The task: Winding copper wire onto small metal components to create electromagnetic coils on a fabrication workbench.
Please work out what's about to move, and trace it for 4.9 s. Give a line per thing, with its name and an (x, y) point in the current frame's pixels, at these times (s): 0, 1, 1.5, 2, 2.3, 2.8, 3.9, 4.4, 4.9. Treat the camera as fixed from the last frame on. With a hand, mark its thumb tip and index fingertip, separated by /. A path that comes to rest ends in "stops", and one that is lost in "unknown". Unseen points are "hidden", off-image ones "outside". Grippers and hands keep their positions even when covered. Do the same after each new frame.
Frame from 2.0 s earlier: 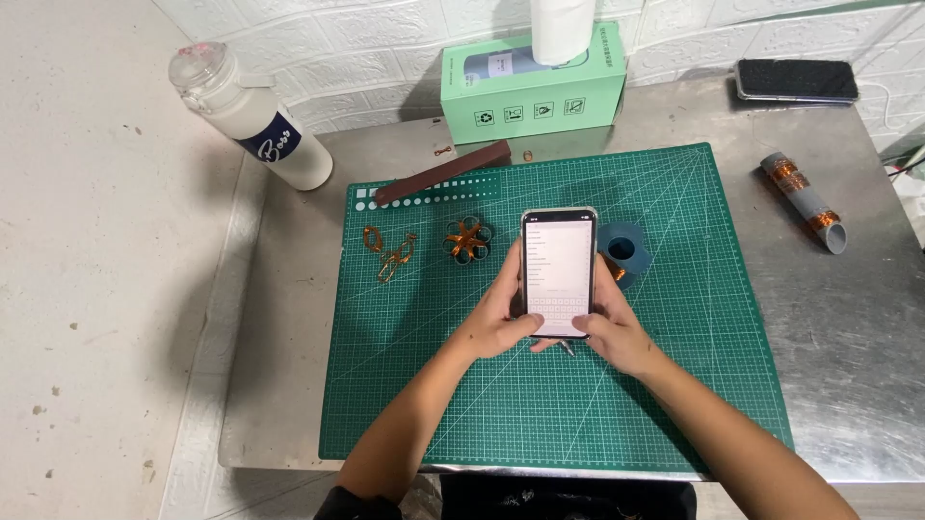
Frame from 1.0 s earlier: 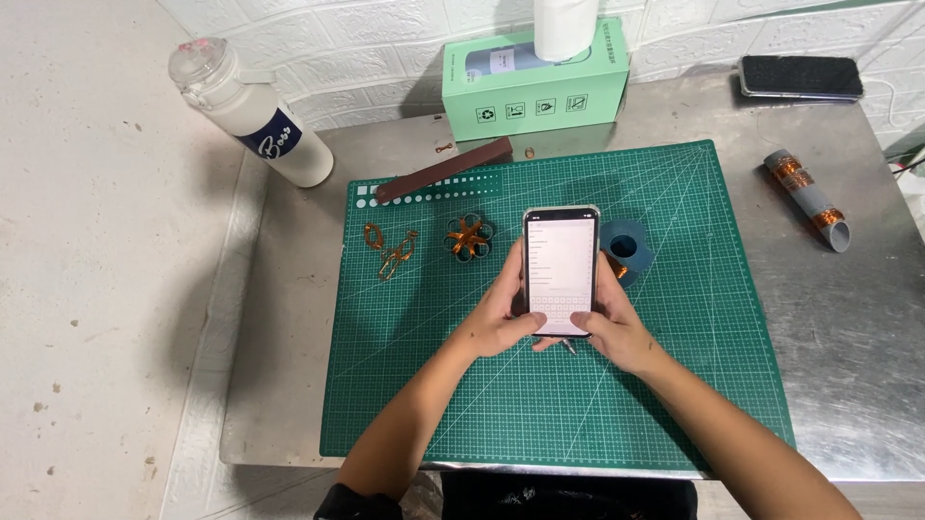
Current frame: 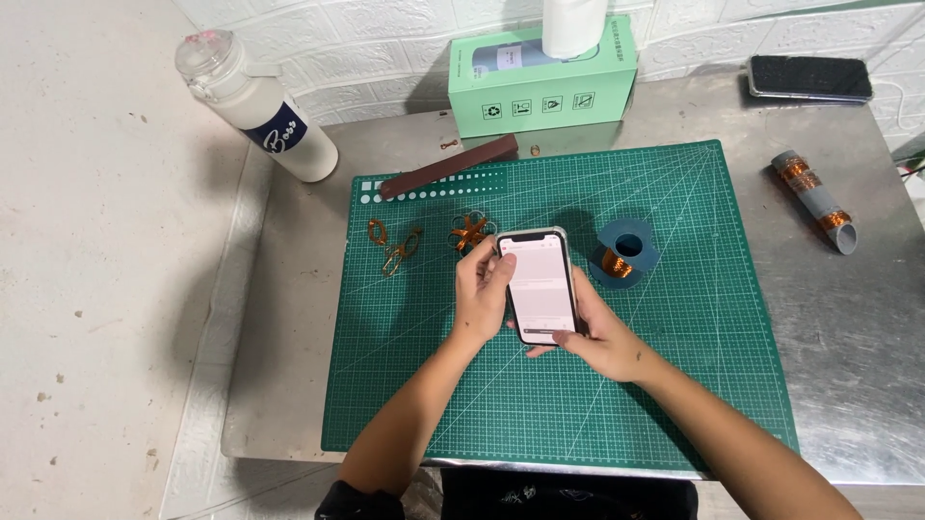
smartphone in clear case with lit screen: (541, 287) (569, 272) stops
left hand: (514, 254)/(517, 269) (556, 329)/(529, 222) (555, 312)/(531, 217) (558, 308)/(531, 219) (545, 306)/(528, 224) (542, 327)/(532, 225) (535, 327)/(529, 225) (551, 312)/(532, 222) (550, 308)/(536, 215)
right hand: (549, 340)/(531, 261) (585, 318)/(584, 236) (574, 316)/(582, 231) (569, 314)/(572, 229) (561, 330)/(573, 229) (571, 329)/(579, 232) (585, 328)/(585, 235) (578, 318)/(578, 231) (576, 347)/(578, 230)

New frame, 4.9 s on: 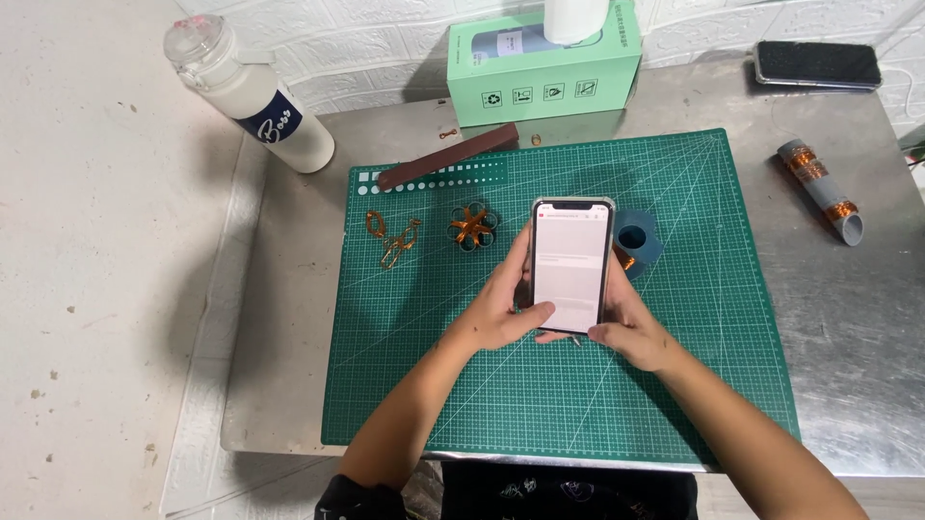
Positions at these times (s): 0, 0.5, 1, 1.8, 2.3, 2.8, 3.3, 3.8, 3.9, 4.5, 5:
smartphone in clear case with lit screen: (569, 266) (571, 268) (565, 274) (557, 278) (539, 288) (537, 289) (539, 287) (537, 288) (537, 288) (540, 288) (559, 297)
left hand: (552, 303)/(537, 208) (549, 295)/(543, 224) (532, 276)/(542, 237) (526, 263)/(539, 258) (542, 272)/(504, 236) (547, 277)/(502, 238) (537, 271)/(505, 237) (544, 273)/(504, 238) (545, 273)/(504, 237) (537, 272)/(507, 239) (531, 281)/(543, 232)
right hand: (578, 342)/(581, 223) (596, 343)/(579, 224) (592, 345)/(565, 235) (582, 349)/(553, 248) (570, 352)/(537, 261) (567, 353)/(534, 262) (570, 350)/(539, 259) (568, 350)/(538, 260) (567, 351)/(536, 262) (571, 351)/(537, 263) (595, 329)/(548, 260)

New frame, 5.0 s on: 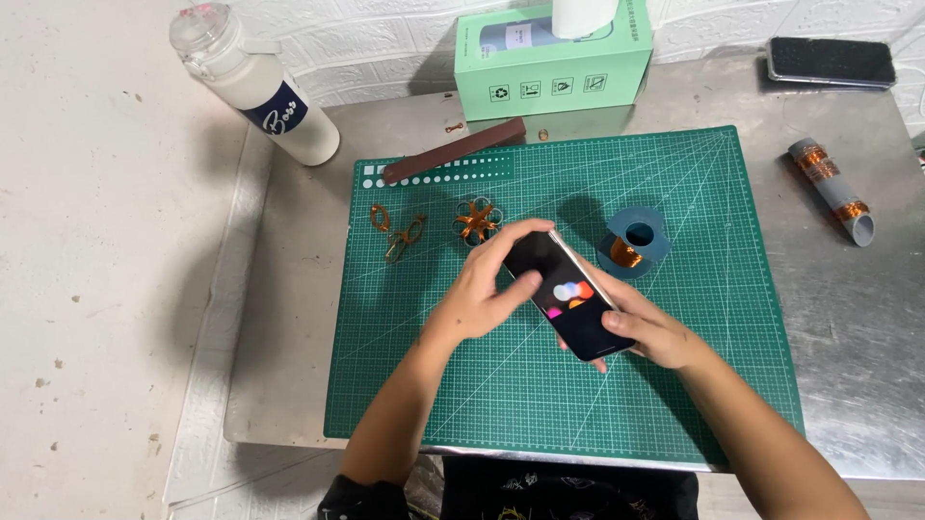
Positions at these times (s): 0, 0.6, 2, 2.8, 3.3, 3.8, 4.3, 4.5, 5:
smartphone in clear case with lit screen: (567, 293) (571, 287) (570, 292) (573, 292) (583, 301) (570, 257) (570, 254) (549, 219) outside
left hand: (538, 277)/(551, 228) (545, 277)/(543, 214) (538, 269)/(548, 218) (544, 285)/(546, 231) (551, 341)/(576, 250) (553, 297)/(541, 218) (527, 282)/(541, 212) (502, 249)/(513, 182) (464, 35)/outside
right hand: (603, 326)/(556, 256) (615, 315)/(560, 252) (612, 327)/(557, 254) (615, 308)/(555, 254) (633, 259)/(552, 268) (611, 288)/(594, 219) (619, 298)/(596, 220) (614, 288)/(614, 194) (613, 280)/(619, 195)

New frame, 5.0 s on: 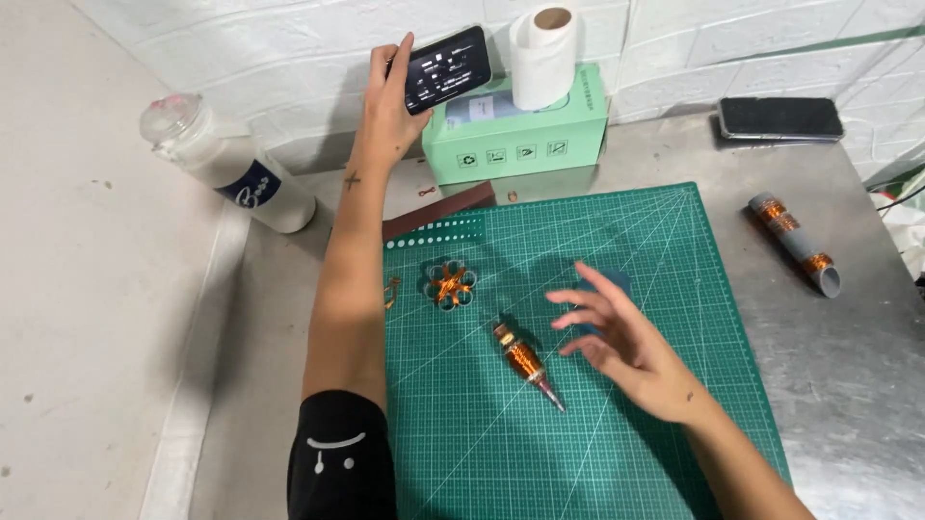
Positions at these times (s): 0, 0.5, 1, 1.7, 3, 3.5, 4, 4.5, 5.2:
smartphone in clear case with lit screen: (439, 69) (465, 66) (467, 66) (467, 67) (530, 319) (534, 326) (533, 339) stops
left hand: (430, 107)/(410, 37) (438, 98)/(445, 41) (438, 102)/(446, 45) (443, 75)/(427, 50) (476, 315)/(479, 290) (491, 357)/(486, 300) (481, 341)/(488, 315) (477, 333)/(493, 322) (480, 340)/(490, 319)
right hand: (583, 351)/(582, 265) (582, 345)/(570, 277) (578, 346)/(562, 286) (577, 347)/(559, 291) (598, 338)/(584, 265) (605, 343)/(586, 284) (596, 359)/(582, 299) (600, 361)/(583, 302) (604, 361)/(583, 301)

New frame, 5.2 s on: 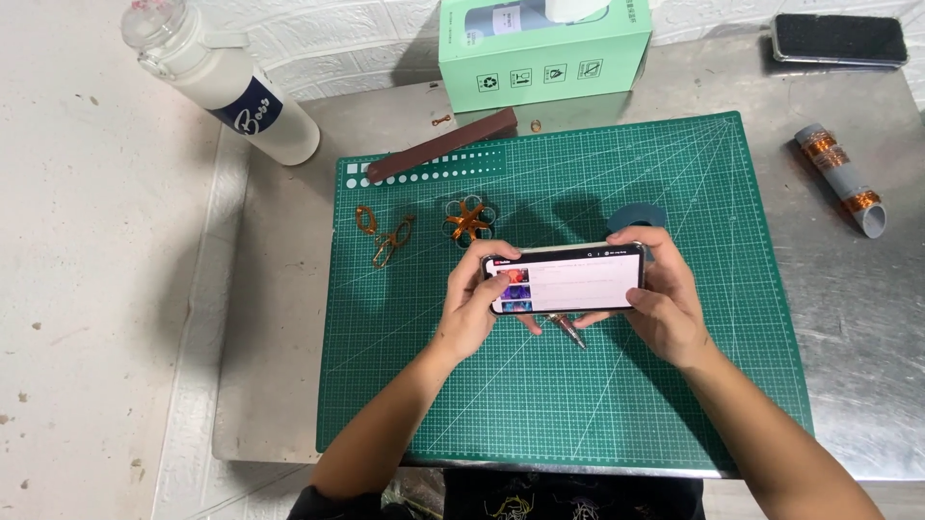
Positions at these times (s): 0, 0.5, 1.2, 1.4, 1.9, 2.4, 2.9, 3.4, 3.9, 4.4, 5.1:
smartphone in clear case with lit screen: (564, 279) (565, 279) (564, 279) (564, 279) (565, 280) (565, 278) (569, 272) (572, 255) outside outside (486, 1)
left hand: (503, 278)/(513, 256) (496, 283)/(516, 259) (513, 290)/(517, 260) (505, 277)/(515, 257) (499, 274)/(516, 256) (497, 278)/(517, 254) (524, 308)/(520, 222) (505, 280)/(526, 209) (440, 19)/outside (461, 10)/outside (458, 20)/outside
right hand: (634, 299)/(615, 238) (637, 297)/(617, 239) (633, 297)/(613, 238) (633, 296)/(613, 237) (631, 296)/(611, 238) (632, 294)/(612, 238) (627, 300)/(623, 238) (625, 289)/(627, 217) (643, 256)/(643, 203) (644, 264)/(633, 216) (626, 270)/(617, 225)

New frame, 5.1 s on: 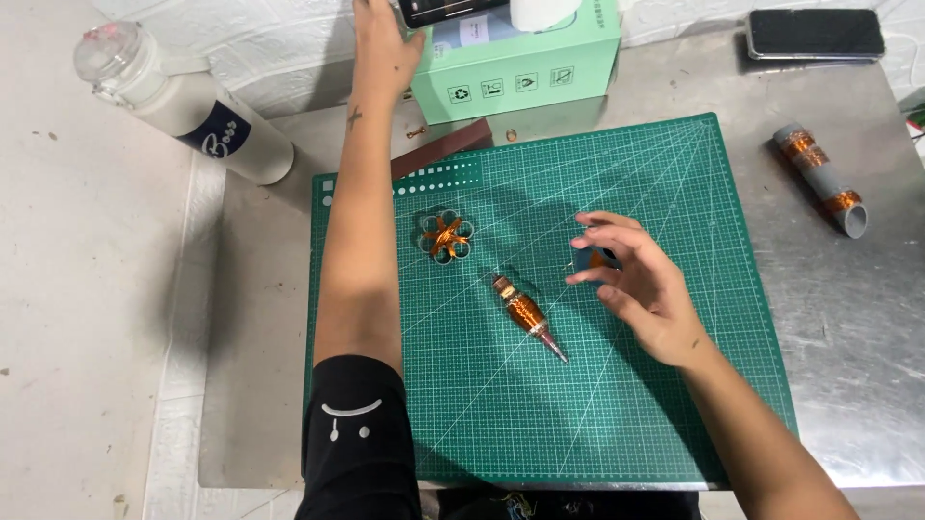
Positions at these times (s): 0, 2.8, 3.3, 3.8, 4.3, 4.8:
copper-wound metal shaft: (526, 313) (526, 313) (526, 313) (526, 313) (528, 314) (481, 271)
blue spool with copper winding: (604, 259) (604, 259) (604, 259) (604, 259) (606, 251) (630, 246)
left hand: (424, 27)/outside (365, 281)/(354, 263) (354, 368)/(349, 334) (504, 342)/(527, 325) (521, 324)/(532, 299) (486, 289)/(497, 271)

